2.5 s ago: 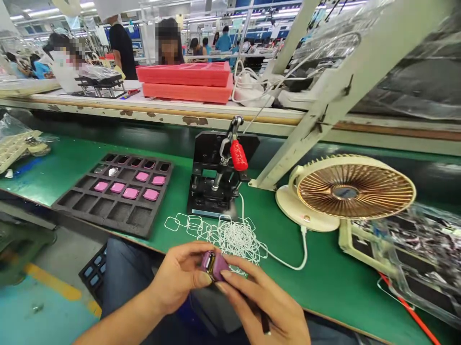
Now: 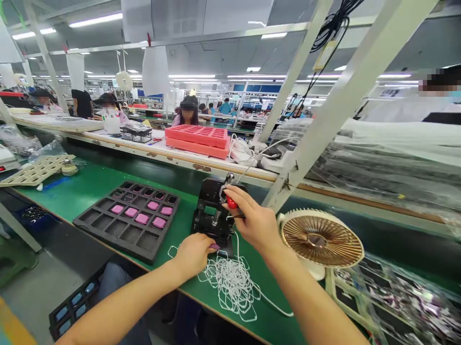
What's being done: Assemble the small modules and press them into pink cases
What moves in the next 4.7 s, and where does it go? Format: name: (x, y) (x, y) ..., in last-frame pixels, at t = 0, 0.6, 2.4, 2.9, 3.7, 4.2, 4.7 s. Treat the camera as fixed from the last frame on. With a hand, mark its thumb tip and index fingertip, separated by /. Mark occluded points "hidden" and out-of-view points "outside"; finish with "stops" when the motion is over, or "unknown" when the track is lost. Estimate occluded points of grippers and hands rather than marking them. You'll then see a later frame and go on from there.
red-handled press lever: (232, 202) (242, 158) (242, 158) (239, 166) (232, 199) stops
black tweezers: (236, 217) hidden hidden (247, 155) hidden hidden (233, 286)
small module in purple frame: (214, 247) (179, 253) hidden (209, 229) hidden hidden hidden
purple case cover: (214, 246) (179, 252) hidden (209, 228) hidden hidden hidden
small module in purple frame: (129, 197) (129, 197) (129, 197) (129, 197) (127, 191) (126, 188) (164, 243)
left hand: (213, 250)/(218, 249) (181, 253)/(186, 252) (214, 244)/(219, 234) (197, 252)/(211, 242) unknown
right hand: (229, 205)/(224, 192) (222, 238)/(217, 235) (193, 175)/(195, 178) (232, 151)/(230, 162) unknown

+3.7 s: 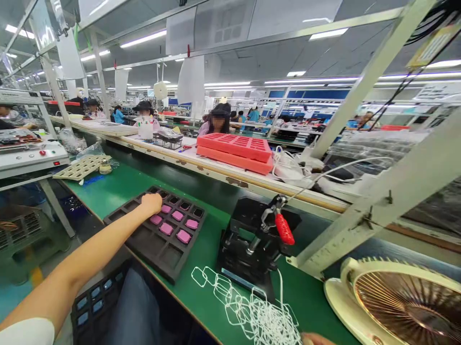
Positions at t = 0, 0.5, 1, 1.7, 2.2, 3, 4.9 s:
black tweezers: hidden hidden outside outside outside (311, 344) hidden
small module in purple frame: (153, 196) (152, 192) (190, 264) (226, 314) (227, 315) (228, 296) (251, 327)

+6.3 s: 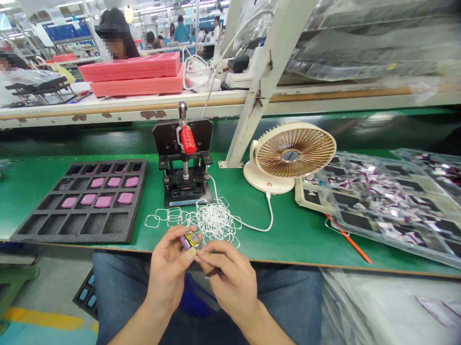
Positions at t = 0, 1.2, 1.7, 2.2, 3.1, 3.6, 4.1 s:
black tweezers: (212, 272) (230, 291) outside outside (251, 307) (247, 323) (242, 320)
small module in purple frame: (191, 240) (211, 282) (235, 304) (258, 326) (213, 268) stops
purple case cover: hidden hidden hidden outside (219, 271) stops
left hand: (194, 250)/(185, 231) (209, 296)/(212, 271) unknown
right hand: (202, 254)/(198, 256) (209, 285)/(202, 261) outside outside (225, 285)/(223, 277) (227, 288)/(220, 278) (228, 288)/(219, 278)

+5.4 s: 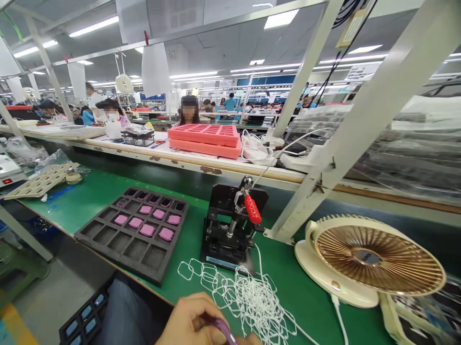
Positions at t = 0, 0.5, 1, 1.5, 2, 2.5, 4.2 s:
red-handled press lever: (252, 209) (252, 209) (252, 209) (259, 189) (255, 157) (255, 157) (266, 160)
black tweezers: hidden hidden (273, 333) hidden hidden hidden (250, 171)
small module in purple frame: (224, 332) (242, 340) (220, 324) (224, 263) (197, 272) (196, 260) hidden
purple case cover: (225, 330) (243, 339) (219, 321) (224, 262) (196, 270) (196, 259) hidden
left hand: (227, 340)/(229, 327) outside/(238, 316) (213, 320)/(230, 316) (222, 265)/(230, 263) (199, 274)/(204, 269) (197, 263)/(203, 253) (233, 259)/(235, 242)

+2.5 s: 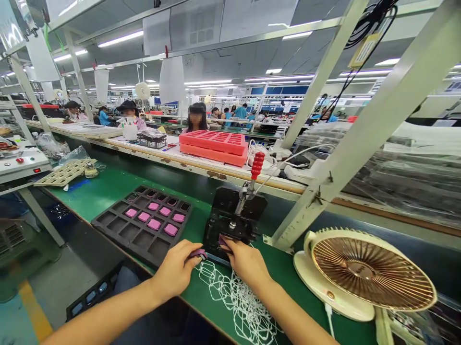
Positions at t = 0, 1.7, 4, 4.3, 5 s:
red-handled press lever: (257, 166) (265, 167) (247, 208) stops
black tweezers: hidden (248, 176) hidden hidden (233, 326)
small module in purple frame: (132, 197) (132, 197) (201, 279) (204, 277) (203, 280)
left hand: (198, 256)/(204, 247) (232, 258)/(236, 243) (201, 272)/(205, 268) (210, 277)/(213, 268) (211, 274)/(212, 266)
right hand: (233, 250)/(220, 235) (233, 158)/(238, 175) unknown

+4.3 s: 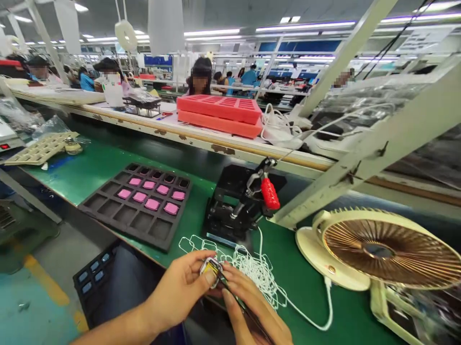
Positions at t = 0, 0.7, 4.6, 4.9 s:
black tweezers: hidden (247, 330) hidden (334, 328)
small module in purple frame: (211, 272) (212, 272) (229, 287) (232, 263)
left hand: (220, 277)/(220, 260) (220, 273)/(218, 258) (214, 276)/(221, 261) (214, 252)/(219, 249)

